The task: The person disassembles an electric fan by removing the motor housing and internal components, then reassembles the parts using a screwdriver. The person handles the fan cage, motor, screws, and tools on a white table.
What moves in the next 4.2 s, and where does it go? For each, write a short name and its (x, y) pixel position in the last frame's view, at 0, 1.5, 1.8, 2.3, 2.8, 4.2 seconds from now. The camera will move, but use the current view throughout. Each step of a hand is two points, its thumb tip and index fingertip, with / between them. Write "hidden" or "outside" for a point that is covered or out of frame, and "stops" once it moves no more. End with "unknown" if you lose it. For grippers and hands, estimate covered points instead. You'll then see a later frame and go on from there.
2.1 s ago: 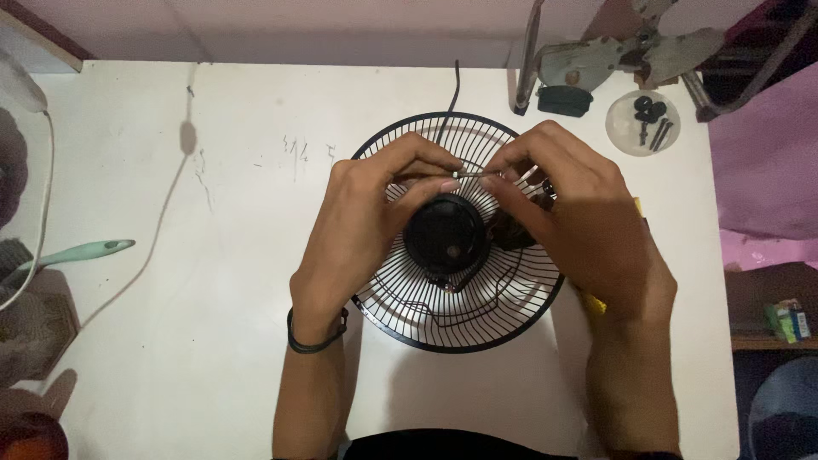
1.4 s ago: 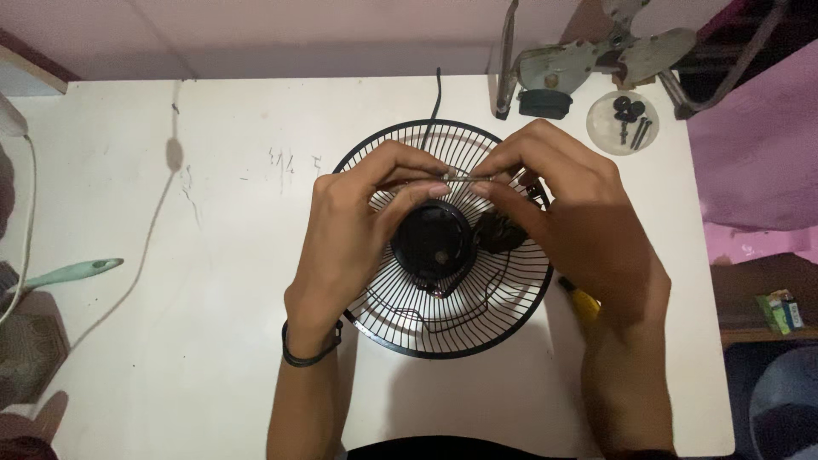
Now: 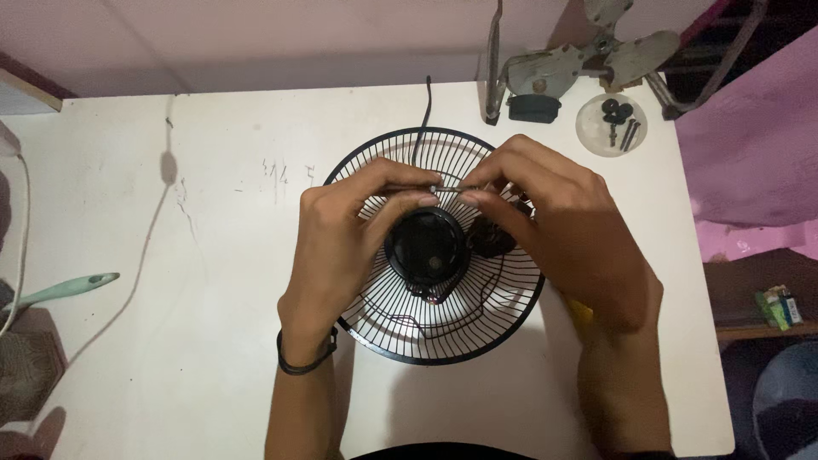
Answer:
right hand: (464, 201)/(473, 182) (474, 181)/(485, 190) (473, 190)/(473, 172) (470, 211)/(478, 165) (469, 202)/(473, 179) (472, 195)/(474, 181)

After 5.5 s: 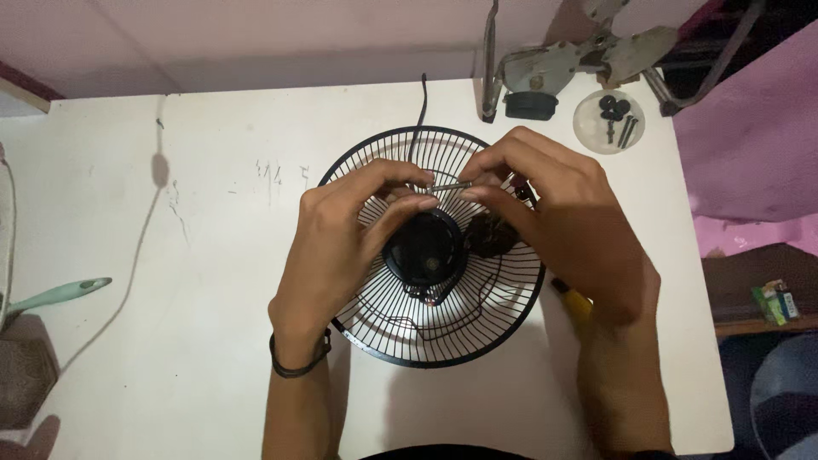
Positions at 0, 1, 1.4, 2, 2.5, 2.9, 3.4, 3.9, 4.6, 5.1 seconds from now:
long metal bolt with nut: (449, 188) (449, 194) (445, 203) (441, 222) (439, 228) (439, 222) (439, 218) (440, 216) (434, 221) (440, 213)
left hand: (429, 208)/(426, 182) (433, 210)/(430, 185) (429, 219)/(431, 201) (419, 232)/(419, 216) (421, 248)/(417, 234) (422, 245)/(419, 219) (417, 231)/(421, 212) (417, 230)/(417, 210) (416, 234)/(418, 220) (424, 230)/(422, 212)
right hand: (462, 199)/(469, 172) (459, 202)/(469, 179) (457, 206)/(466, 190) (458, 235)/(460, 208) (460, 232)/(459, 217) (458, 227)/(461, 212) (458, 224)/(460, 212) (462, 228)/(464, 206) (449, 223)/(453, 211) (454, 218)/(457, 205)

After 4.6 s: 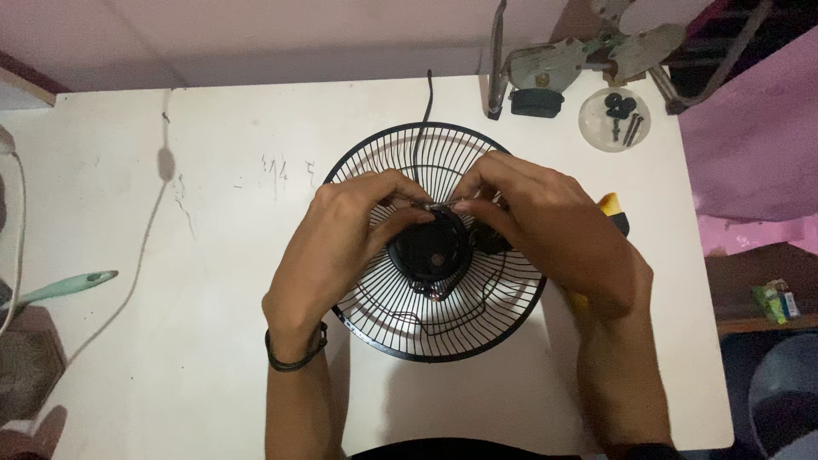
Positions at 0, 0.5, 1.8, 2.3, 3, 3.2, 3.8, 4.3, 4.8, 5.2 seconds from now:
right hand: (455, 208)/(459, 195) (461, 201)/(463, 189) (460, 197)/(467, 191) (459, 203)/(467, 191) (460, 210)/(466, 187) (456, 208)/(461, 188) (455, 220)/(462, 188) stops

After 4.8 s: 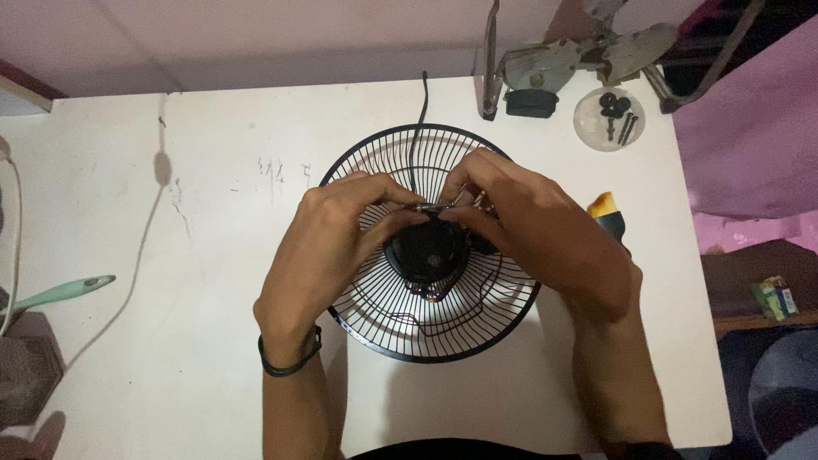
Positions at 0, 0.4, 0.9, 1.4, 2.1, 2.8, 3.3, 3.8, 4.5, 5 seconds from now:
left hand: (412, 222)/(410, 208) (416, 220)/(413, 205) (416, 219)/(411, 204) (416, 224)/(411, 209) (417, 228)/(412, 211) (419, 230)/(415, 218) (417, 232)/(414, 212) (424, 218)/(424, 199) stops
right hand: (446, 213)/(454, 192) (446, 219)/(455, 185) (446, 218)/(455, 194) (446, 218)/(455, 200) (443, 226)/(453, 199) (442, 230)/(447, 204) (448, 229)/(453, 204) (457, 216)/(462, 194) stops

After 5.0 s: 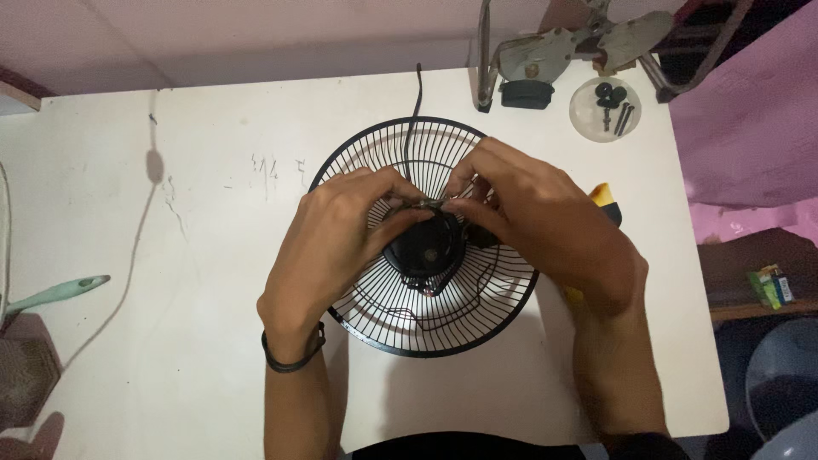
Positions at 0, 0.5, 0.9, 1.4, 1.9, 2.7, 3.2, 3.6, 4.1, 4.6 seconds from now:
right hand: (449, 207)/(453, 188) (444, 216)/(455, 195) (446, 212)/(453, 181) (441, 220)/(449, 191) (443, 219)/(456, 195) (440, 215)/(446, 195) (444, 222)/(444, 191) (439, 215)/(452, 195) (440, 217)/(447, 197) (439, 217)/(446, 206)

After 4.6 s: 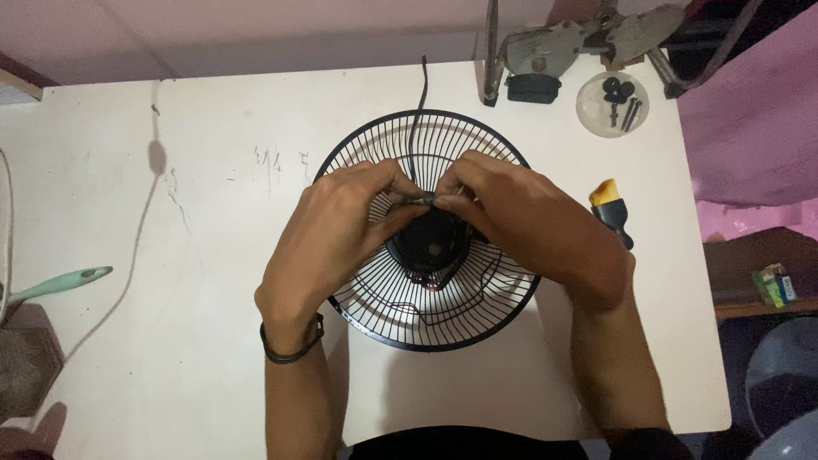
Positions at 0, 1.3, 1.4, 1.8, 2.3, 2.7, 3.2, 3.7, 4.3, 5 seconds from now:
long metal bolt with nut: (428, 199) (428, 199) (429, 199) (429, 201) (429, 203) (429, 207) (434, 205) (457, 215) (531, 217) (605, 193)
left hand: (417, 217)/(410, 202) (416, 218)/(407, 205) (417, 217)/(406, 205) (416, 217)/(407, 205) (419, 217)/(412, 204) (420, 223)/(414, 210) (425, 218)/(418, 206) (441, 236)/(449, 215) (525, 239)/(530, 204) (603, 202)/(606, 166)
right hand: (442, 206)/(450, 195) (441, 213)/(452, 192) (442, 209)/(448, 198) (444, 214)/(454, 198) (444, 206)/(454, 204) (440, 219)/(453, 206) (447, 221)/(452, 203) (465, 212)/(462, 195) (531, 213)/(518, 204) (607, 194)/(599, 181)

